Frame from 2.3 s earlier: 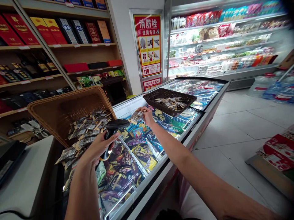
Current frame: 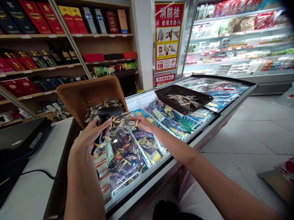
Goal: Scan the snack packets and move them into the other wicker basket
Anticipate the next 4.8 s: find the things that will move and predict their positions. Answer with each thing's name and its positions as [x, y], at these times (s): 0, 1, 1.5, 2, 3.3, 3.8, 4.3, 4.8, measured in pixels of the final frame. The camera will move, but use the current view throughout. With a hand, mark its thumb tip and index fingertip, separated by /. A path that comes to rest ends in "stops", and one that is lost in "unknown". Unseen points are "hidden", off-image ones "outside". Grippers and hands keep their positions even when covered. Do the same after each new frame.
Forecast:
black handheld barcode scanner: [107, 116] [126, 116] [126, 115] [125, 115] [112, 114] [122, 113] [119, 113] [116, 113]
small snack packet: [129, 122] [145, 113] [144, 114] [173, 94] hidden hidden hidden hidden
small snack packet: hidden hidden hidden hidden [134, 113] [142, 110] [141, 110] [172, 95]
left hand: [116, 121]/[109, 124] [131, 128]/[123, 130] [132, 127]/[123, 130] [130, 126]/[121, 130] [119, 122]/[112, 124] [130, 125]/[120, 127] unknown
right hand: [132, 126]/[130, 121] [146, 106]/[147, 107] [147, 106]/[149, 108] [172, 96]/[174, 95] [135, 115]/[139, 113] [145, 107]/[145, 107] [145, 106]/[144, 107] [169, 96]/[170, 95]

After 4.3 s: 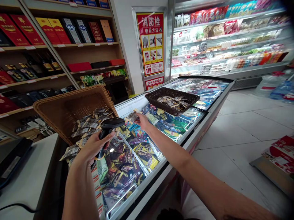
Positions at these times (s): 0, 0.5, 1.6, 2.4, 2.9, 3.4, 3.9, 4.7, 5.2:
black handheld barcode scanner: [107, 125] [104, 125] [90, 129] [117, 126] [113, 123] [87, 127] [87, 126] [115, 124] [115, 123]
small snack packet: [132, 117] [161, 99] hidden hidden hidden hidden hidden hidden hidden
small snack packet: hidden hidden [119, 126] [135, 118] [143, 110] hidden hidden hidden hidden
small snack packet: hidden hidden hidden hidden hidden hidden [108, 127] [134, 116] [144, 111]
right hand: [136, 113]/[136, 114] [159, 100]/[160, 100] [114, 132]/[120, 128] [137, 113]/[140, 115] [146, 106]/[147, 107] [126, 118]/[128, 116] [105, 123]/[110, 121] [135, 115]/[140, 117] [145, 110]/[147, 112]

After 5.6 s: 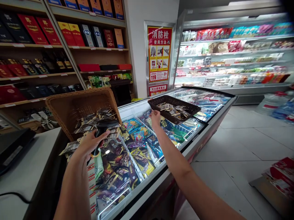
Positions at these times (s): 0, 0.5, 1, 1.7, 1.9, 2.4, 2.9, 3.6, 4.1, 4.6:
black handheld barcode scanner: [106, 125] [89, 126] [105, 128] [120, 127] [115, 126] [84, 127] [88, 126] [112, 128] [114, 127] [92, 127]
small snack packet: hidden [111, 124] [131, 121] [137, 125] [146, 114] hidden hidden hidden hidden hidden
small snack packet: hidden hidden hidden hidden hidden hidden [109, 122] [135, 124] [135, 123] [162, 106]
left hand: [114, 133]/[105, 137] [101, 133]/[92, 137] [113, 137]/[104, 140] [127, 137]/[117, 140] [123, 136]/[114, 139] [95, 133]/[88, 138] [98, 136]/[90, 138] [118, 138]/[110, 143] [120, 137]/[111, 142] [100, 135]/[94, 139]
right hand: [152, 112]/[153, 110] [110, 119]/[113, 120] [134, 118]/[133, 120] [141, 119]/[140, 120] [153, 112]/[152, 113] [126, 121]/[126, 120] [105, 125]/[108, 123] [139, 117]/[138, 118] [140, 118]/[140, 119] [163, 105]/[164, 105]

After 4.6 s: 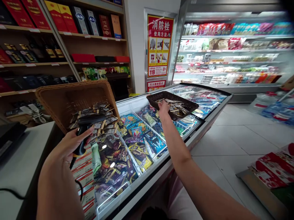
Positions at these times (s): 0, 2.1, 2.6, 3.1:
black handheld barcode scanner: [89, 122] [109, 120] [76, 123] [67, 124]
left hand: [98, 130]/[91, 134] [116, 132]/[107, 137] [88, 130]/[80, 135] [81, 129]/[73, 136]

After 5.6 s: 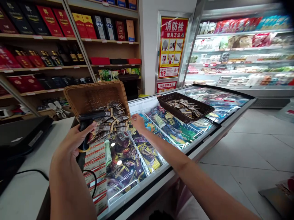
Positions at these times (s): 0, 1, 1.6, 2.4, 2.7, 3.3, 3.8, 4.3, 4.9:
black handheld barcode scanner: [90, 117] [116, 117] [125, 119] [125, 118] [126, 118] [132, 121] [127, 120] [85, 119] [97, 117]
small snack packet: hidden [139, 118] [143, 118] [143, 118] [143, 117] [149, 117] [169, 103] hidden hidden
left hand: [100, 123]/[94, 129] [123, 126]/[114, 130] [131, 129]/[121, 133] [131, 129]/[121, 131] [132, 129]/[122, 132] [136, 132]/[127, 135] [133, 131]/[123, 135] [95, 125]/[88, 130] [106, 128]/[96, 133]
right hand: [132, 118]/[131, 117] [142, 115]/[147, 115] [147, 113]/[149, 112] unknown

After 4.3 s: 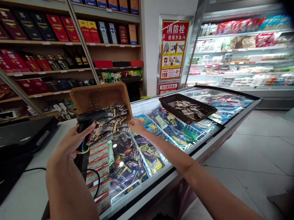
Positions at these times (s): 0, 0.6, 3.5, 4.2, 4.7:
black handheld barcode scanner: [90, 119] [101, 117] [112, 119] [133, 120] [132, 119]
small snack packet: hidden hidden [142, 118] [149, 118] [149, 117]
left hand: [98, 125]/[92, 129] [110, 128]/[100, 132] [120, 127]/[109, 132] [139, 132]/[129, 133] [138, 130]/[128, 133]
right hand: [128, 124]/[128, 124] [135, 115]/[135, 117] [143, 117]/[147, 112] [152, 113]/[152, 113] [153, 112]/[154, 113]

